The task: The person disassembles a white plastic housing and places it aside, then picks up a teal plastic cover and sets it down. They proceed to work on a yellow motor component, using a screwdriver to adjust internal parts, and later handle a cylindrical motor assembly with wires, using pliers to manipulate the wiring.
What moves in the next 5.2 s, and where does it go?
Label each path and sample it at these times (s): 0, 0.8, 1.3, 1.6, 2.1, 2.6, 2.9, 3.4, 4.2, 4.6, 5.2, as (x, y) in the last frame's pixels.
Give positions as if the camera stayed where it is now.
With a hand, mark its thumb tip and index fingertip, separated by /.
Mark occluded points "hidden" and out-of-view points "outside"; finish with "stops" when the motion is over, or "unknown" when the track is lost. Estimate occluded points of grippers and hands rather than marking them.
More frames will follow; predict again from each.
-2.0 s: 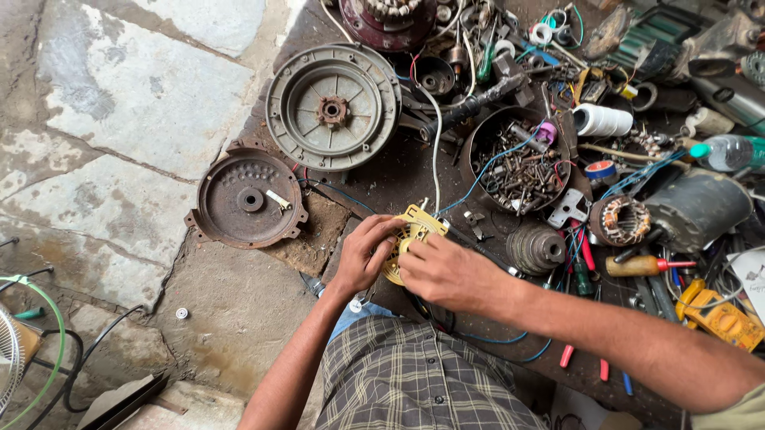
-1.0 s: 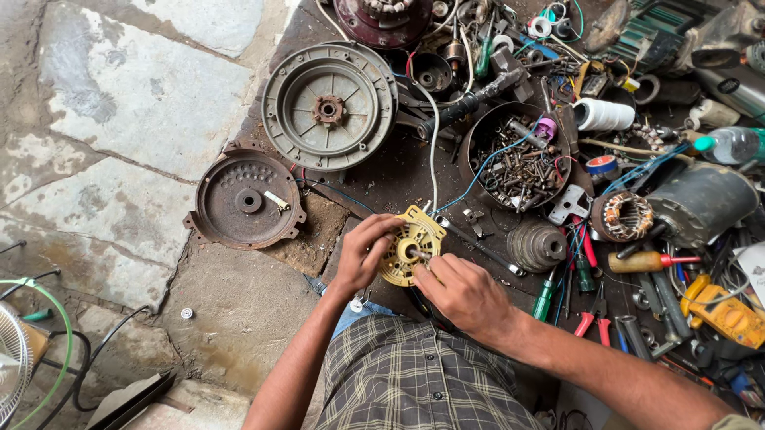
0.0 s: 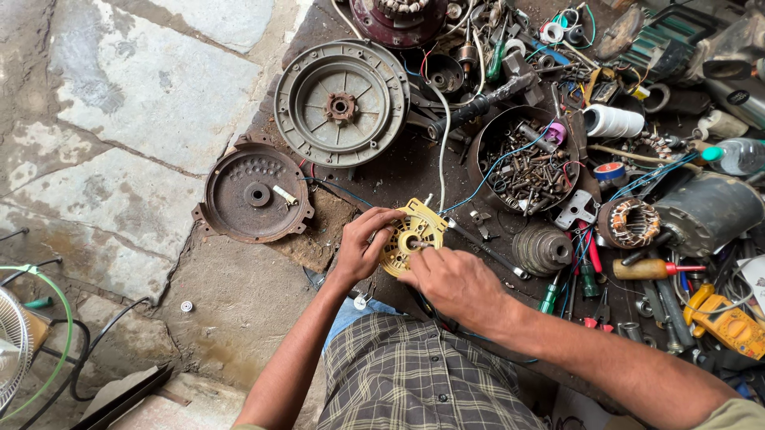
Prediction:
yellow plastic motor cover: (410, 240) (411, 240) (410, 238) (410, 238) (404, 233) (408, 242) (408, 244) (406, 239) (380, 231) stops
small yellow-handled screwdriver: hidden hidden hidden hidden hidden hidden hidden (450, 262) (434, 246) (437, 258) (408, 274)
left hand: (387, 228)/(401, 213) (387, 228)/(400, 213) (388, 226)/(398, 212) (384, 223)/(396, 209) (379, 218)/(389, 205) (386, 229)/(397, 216) (388, 233)/(398, 219) (382, 227)/(387, 212) (372, 246)/(365, 222) (366, 250)/(366, 227) (366, 238)/(369, 223)
right hand: (406, 280)/(411, 256) (409, 281)/(408, 254) (418, 276)/(412, 266) (412, 277)/(418, 258) (408, 274)/(417, 265) (408, 277)/(417, 273) (417, 283)/(408, 270) (441, 261)/(438, 249) (417, 255)/(421, 236) (424, 259)/(430, 239) (402, 275)/(408, 266)

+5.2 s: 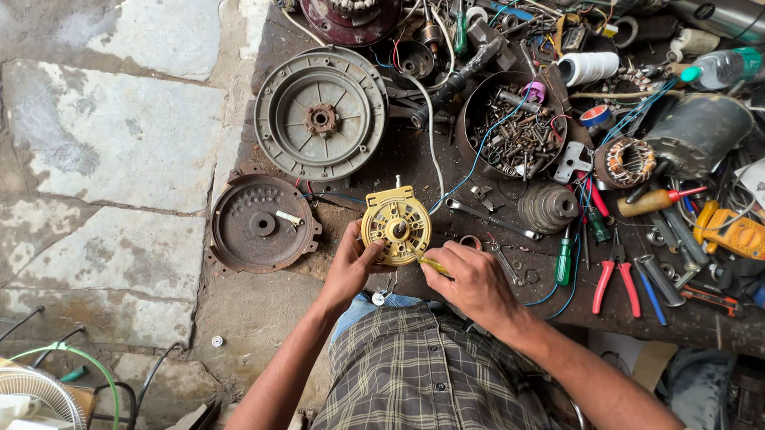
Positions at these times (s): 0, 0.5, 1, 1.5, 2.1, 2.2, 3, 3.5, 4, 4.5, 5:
yellow plastic motor cover: (396, 228) (402, 227) (402, 226) (405, 228) (406, 226) (405, 227) (408, 227) (408, 229) (424, 223) (423, 224) (429, 221)
left hand: (380, 239)/(379, 223) (387, 238)/(385, 222) (386, 238)/(383, 222) (391, 241)/(388, 225) (393, 240)/(390, 224) (392, 239)/(388, 223) (395, 240)/(390, 222) (400, 241)/(394, 223) (428, 244)/(410, 216) (423, 243)/(405, 219) (429, 244)/(411, 221)
right hand: (427, 267)/(430, 257) (429, 263)/(434, 253) (428, 262)/(434, 251) (429, 263)/(436, 253) (433, 264)/(431, 255) (425, 265)/(442, 254) (449, 266)/(442, 254) (448, 261)/(442, 249) (472, 245)/(460, 240) (460, 260)/(464, 240) (461, 255)/(463, 245)

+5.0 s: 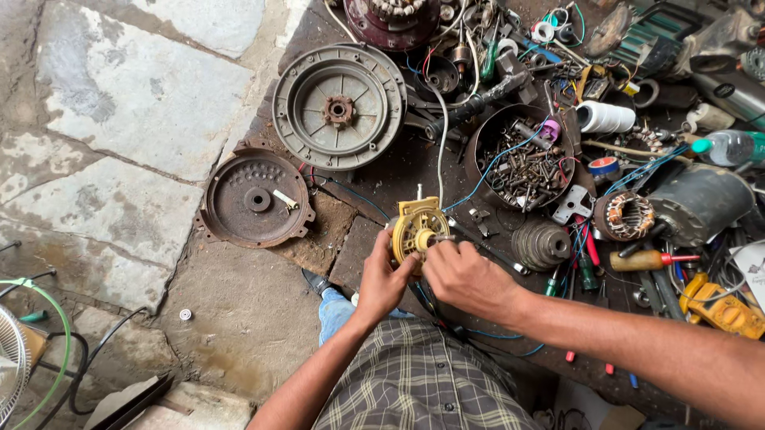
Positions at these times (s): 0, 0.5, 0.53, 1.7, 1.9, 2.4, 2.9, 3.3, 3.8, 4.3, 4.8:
right hand: (443, 271)/(448, 261) (449, 274)/(445, 258) (448, 276)/(440, 258) (441, 273)/(440, 263) (442, 272)/(442, 261) (444, 265)/(440, 255) (434, 276)/(443, 261) (457, 267)/(462, 265) (454, 265)/(457, 253) (437, 271)/(446, 267) (458, 268)/(465, 264)

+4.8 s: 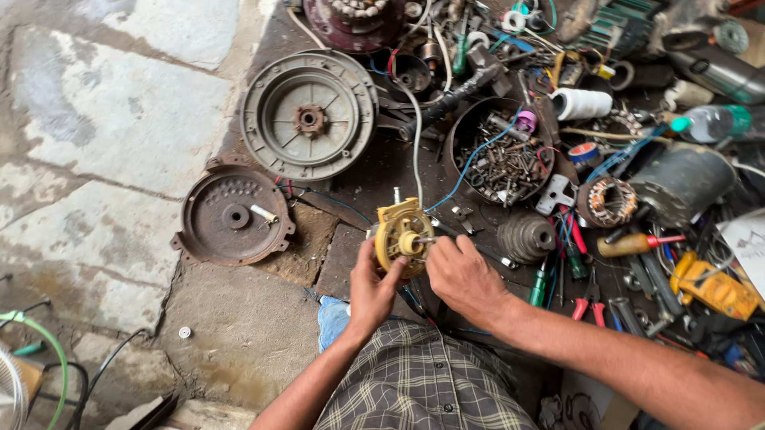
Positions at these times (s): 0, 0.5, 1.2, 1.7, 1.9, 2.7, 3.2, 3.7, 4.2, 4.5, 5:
yellow plastic motor cover: (403, 238) (394, 246) (373, 238) (222, 215) stops
small grey metal fan motor: hidden hidden (375, 260) (379, 245) (377, 246) (344, 223) (338, 254) (320, 269) (354, 262) (359, 262) (332, 259)
small yellow-handled screwdriver: hidden (477, 247) hidden hidden hidden (452, 243) stops
blue wire test leads: (475, 153) (475, 153) (475, 153) (475, 153) (475, 153) (475, 153) (449, 164) (669, 156) (642, 246) (634, 299) (634, 299)
green-handled screwdriver: (538, 287) (538, 287) (538, 287) (538, 287) (538, 287) (538, 287) (538, 287) (538, 287) (610, 279) (586, 294) (586, 294)
white power cord: (417, 136) (417, 136) (417, 136) (417, 136) (417, 136) (417, 136) (429, 173) (425, 193) (433, 205) (428, 204) (465, 299)
left hand: (404, 256)/(390, 235) (386, 259)/(378, 236) (360, 251)/(355, 225) (213, 228)/(198, 211) (215, 231)/(181, 214) (344, 228)/(325, 210) (319, 256)/(310, 238) (301, 272)/(292, 255) (329, 259)/(334, 253) (335, 255)/(344, 251) (302, 257)/(314, 250)
right hand: (443, 270)/(449, 265) (454, 248)/(457, 240) (396, 245)/(393, 227) (403, 241)/(398, 228) (399, 242)/(395, 228) (431, 236)/(444, 211) (414, 260)/(391, 253) (597, 179)/(583, 171) (606, 188)/(609, 174) (490, 247)/(487, 216) (418, 335)/(409, 318)

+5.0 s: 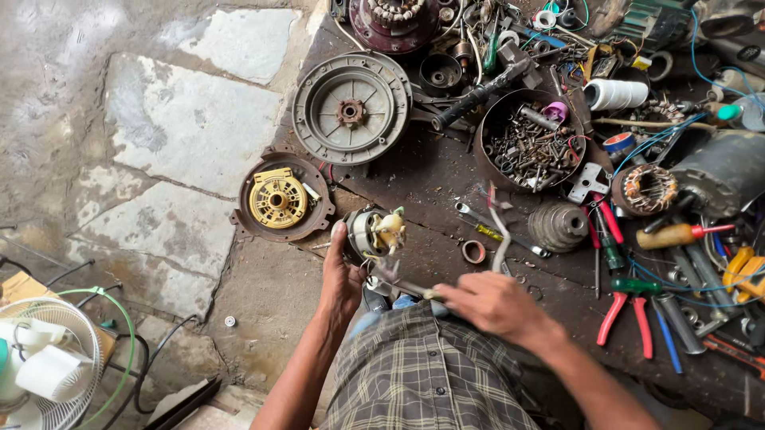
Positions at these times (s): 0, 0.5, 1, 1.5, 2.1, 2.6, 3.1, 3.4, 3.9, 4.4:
small grey metal fan motor: (369, 234) (360, 238) (370, 242) (377, 238) (392, 261) (414, 235) (423, 227) (429, 221) stops
white power cord: (496, 269) (502, 323) (442, 323) (390, 304) (430, 283) (460, 268) (576, 198) (555, 194) stops
left hand: (341, 228)/(353, 226) (333, 231)/(344, 229) (346, 232)/(354, 239) (362, 227)/(357, 234) (377, 230)/(389, 254) (399, 239)/(387, 225) (434, 248)/(398, 206) (421, 237)/(406, 220) (413, 216)/(413, 213) (412, 219)/(408, 210)
right hand: (450, 307)/(441, 290) (542, 354)/(538, 325) (449, 327)/(454, 312) (400, 320)/(412, 275) (414, 272)/(418, 255) (447, 240)/(445, 239) (548, 217)/(552, 201) (482, 222)/(485, 209) (439, 221)/(437, 208) (440, 216)/(440, 201)

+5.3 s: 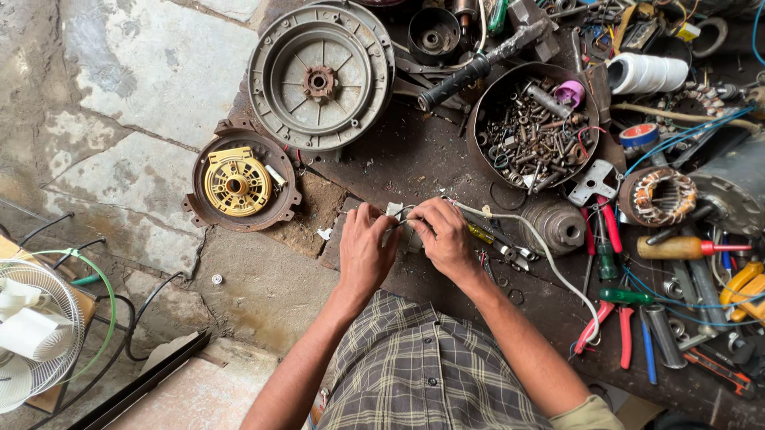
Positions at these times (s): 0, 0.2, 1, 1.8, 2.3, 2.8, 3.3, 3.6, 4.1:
left hand: (401, 231)/(394, 220) (405, 232)/(398, 232) (420, 250)/(418, 250) (420, 250)/(414, 248) (419, 258)/(413, 254) (414, 251)/(418, 250) (416, 255)/(416, 254) (415, 251)/(421, 253) (425, 263)/(424, 255)
right hand: (410, 220)/(414, 214) (419, 221)/(420, 217) (427, 240)/(427, 232) (425, 235)/(427, 228) (426, 234)/(430, 227) (424, 235)/(436, 228) (423, 239)/(430, 228) (424, 243)/(432, 231) (435, 247)/(435, 244)

